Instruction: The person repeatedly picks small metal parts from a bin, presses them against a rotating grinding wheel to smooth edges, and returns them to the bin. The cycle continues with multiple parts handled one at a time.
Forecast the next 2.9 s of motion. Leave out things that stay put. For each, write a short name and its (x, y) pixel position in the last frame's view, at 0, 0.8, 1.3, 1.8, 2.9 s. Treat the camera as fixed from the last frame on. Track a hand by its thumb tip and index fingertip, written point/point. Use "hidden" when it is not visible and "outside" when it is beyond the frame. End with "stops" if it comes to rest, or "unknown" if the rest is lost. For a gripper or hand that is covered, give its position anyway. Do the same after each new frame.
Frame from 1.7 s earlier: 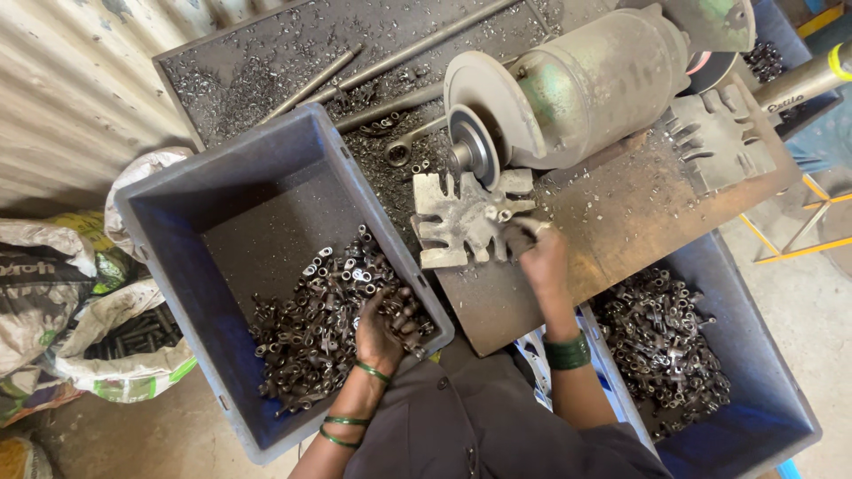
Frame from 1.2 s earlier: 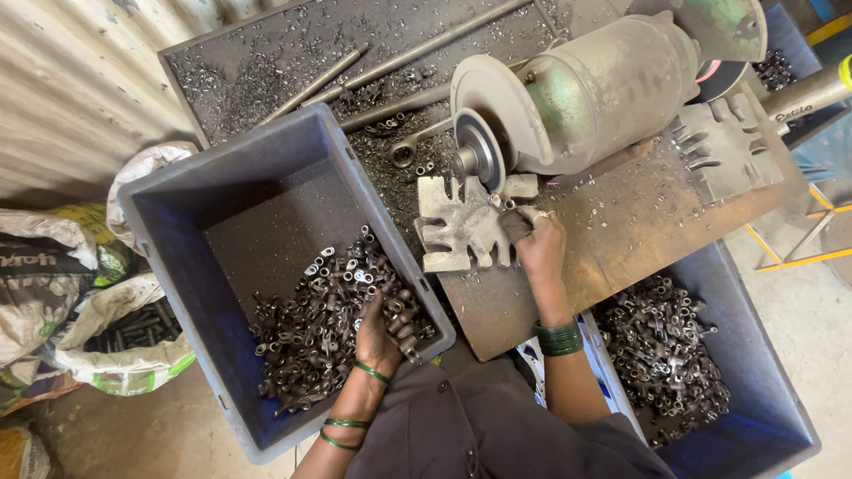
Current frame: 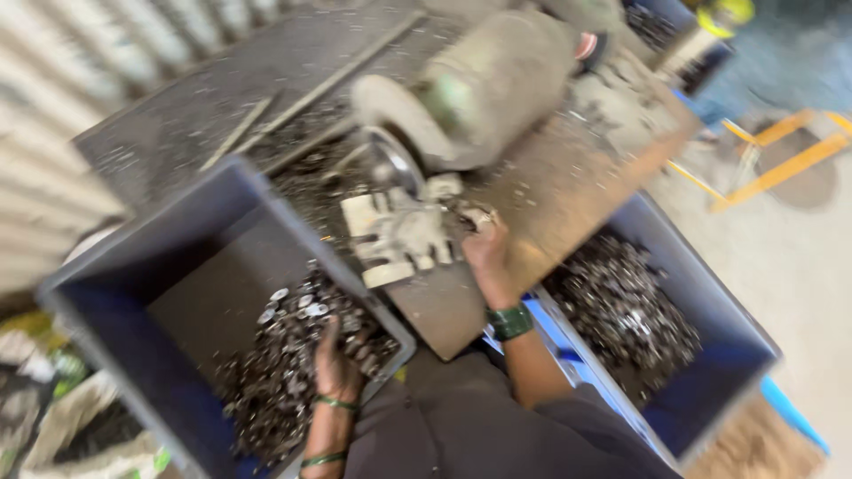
handful of small metal parts: (359, 346) (348, 341) (372, 338) (319, 341) hidden
small metal ring part: hidden hidden (392, 324) (452, 215) (428, 200)
left hand: (333, 321)/(351, 318) (328, 325)/(348, 327) (396, 338)/(392, 325) (340, 332)/(331, 325) (332, 348)/(334, 333)
right hand: (455, 217)/(463, 209) (376, 312)/(386, 302) (400, 333)/(391, 314) (462, 227)/(465, 212) (438, 209)/(442, 196)

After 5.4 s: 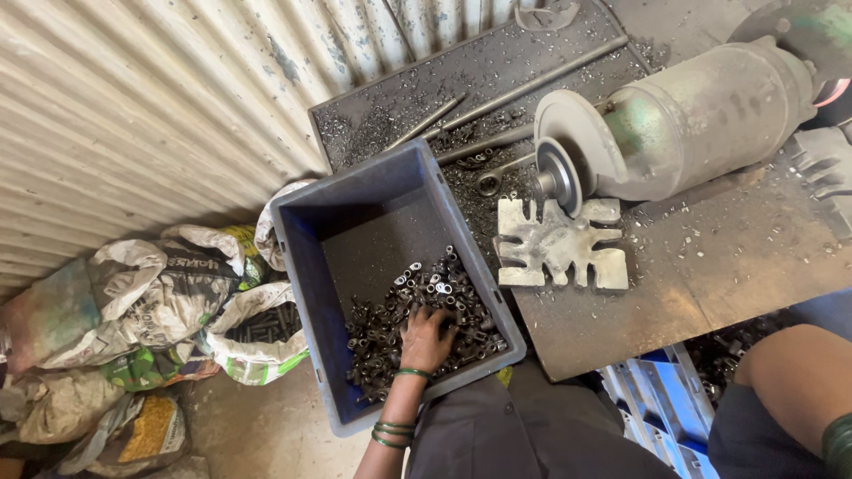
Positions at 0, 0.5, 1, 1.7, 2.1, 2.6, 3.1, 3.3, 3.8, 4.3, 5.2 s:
small metal ring part: hidden hidden hidden (456, 327) (546, 261) (584, 229) (584, 222) (575, 221) hidden hidden hidden
small metal ring part: hidden hidden hidden hidden hidden hidden hidden hidden (458, 323) (595, 259) (580, 223)
left hand: (455, 330)/(450, 315) (457, 329)/(450, 313) (450, 331)/(439, 310) (472, 327)/(460, 313) (467, 320)/(467, 309) (469, 322)/(469, 308) (472, 323)/(469, 307) (472, 320)/(470, 306) (453, 311)/(455, 312) (462, 348)/(447, 304) (454, 338)/(457, 317)

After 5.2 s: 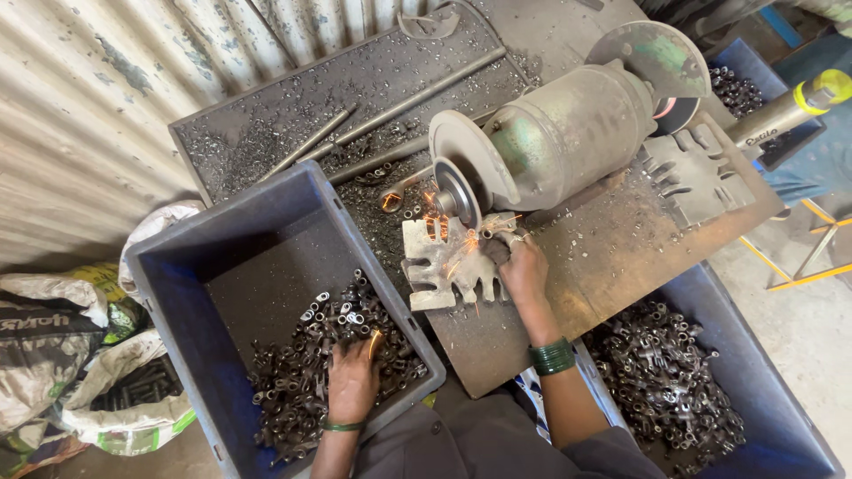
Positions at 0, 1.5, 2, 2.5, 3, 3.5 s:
handful of small metal parts: hidden hidden (320, 297) (294, 301) (347, 338) (353, 345)
left hand: (373, 364)/(374, 341) (356, 305)/(330, 279) (339, 295)/(317, 281) (275, 282)/(287, 273) (336, 311)/(349, 306) (362, 329)/(366, 333)
right hand: (486, 243)/(495, 231) (496, 262)/(499, 246) (496, 245)/(502, 233) (493, 245)/(498, 231) (506, 276)/(505, 253) (388, 349)/(387, 324)

